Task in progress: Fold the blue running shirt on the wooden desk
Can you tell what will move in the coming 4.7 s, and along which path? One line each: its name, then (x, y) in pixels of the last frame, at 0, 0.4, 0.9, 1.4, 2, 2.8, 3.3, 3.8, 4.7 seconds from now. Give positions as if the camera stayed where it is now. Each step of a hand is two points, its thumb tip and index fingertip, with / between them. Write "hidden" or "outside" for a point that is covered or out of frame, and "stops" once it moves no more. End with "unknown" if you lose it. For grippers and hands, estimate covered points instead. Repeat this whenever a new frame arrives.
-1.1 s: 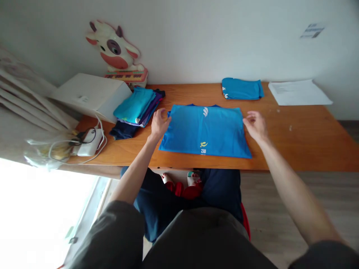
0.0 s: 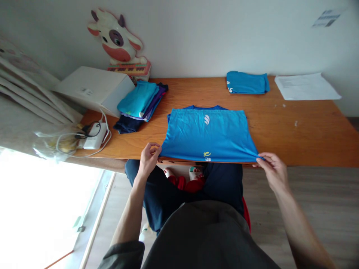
left hand: (163, 147)/(160, 146) (164, 149)/(162, 143) (160, 151)/(162, 150) (162, 127)/(162, 126) (173, 119)/(170, 115) (172, 120)/(173, 116) (175, 121)/(173, 115) (172, 122)/(171, 115) (172, 120)/(169, 119)
right hand: (256, 157)/(259, 155) (254, 158)/(253, 148) (263, 157)/(259, 155) (254, 128)/(254, 129) (245, 120)/(245, 119) (247, 124)/(245, 120) (247, 127)/(248, 125) (247, 127)/(244, 125) (247, 126)/(243, 124)

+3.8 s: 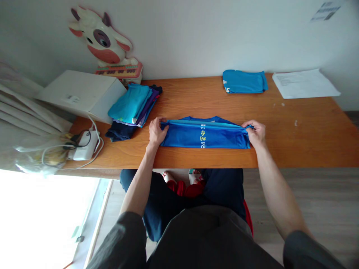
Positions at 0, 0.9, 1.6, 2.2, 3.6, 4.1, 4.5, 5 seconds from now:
left hand: (167, 127)/(166, 120) (168, 125)/(164, 124) (171, 128)/(169, 125) (171, 127)/(168, 125) (169, 125)/(164, 118) (165, 123)/(158, 121) (169, 122)/(167, 113) (187, 130)/(181, 118)
right hand: (246, 129)/(243, 127) (245, 128)/(241, 126) (245, 129)/(242, 126) (244, 129)/(241, 126) (243, 124)/(242, 119) (244, 120)/(244, 119) (235, 117)/(236, 112) (226, 129)/(229, 118)

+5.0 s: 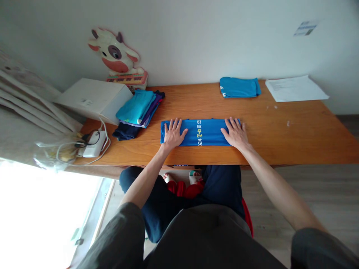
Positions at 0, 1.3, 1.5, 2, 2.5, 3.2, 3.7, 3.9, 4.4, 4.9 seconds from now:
blue running shirt: (202, 132) (185, 144) (185, 145) (177, 145) (203, 143) (200, 144) (199, 144) (199, 144) (197, 149) (197, 155)
left hand: (187, 130)/(182, 120) (156, 150)/(147, 146) (156, 150)/(149, 150) (143, 143)/(134, 139) (199, 138)/(197, 127) (185, 144)/(184, 134) (179, 140)/(178, 133) (181, 141)/(177, 138) (179, 141)/(178, 139) (181, 142)/(182, 137)
right hand: (223, 129)/(226, 119) (210, 138)/(216, 123) (210, 138)/(215, 124) (236, 131)/(230, 122) (220, 138)/(214, 131) (210, 139)/(214, 124) (214, 145)/(218, 132) (215, 146)/(220, 145) (209, 162)/(214, 167) (206, 167)/(204, 165)

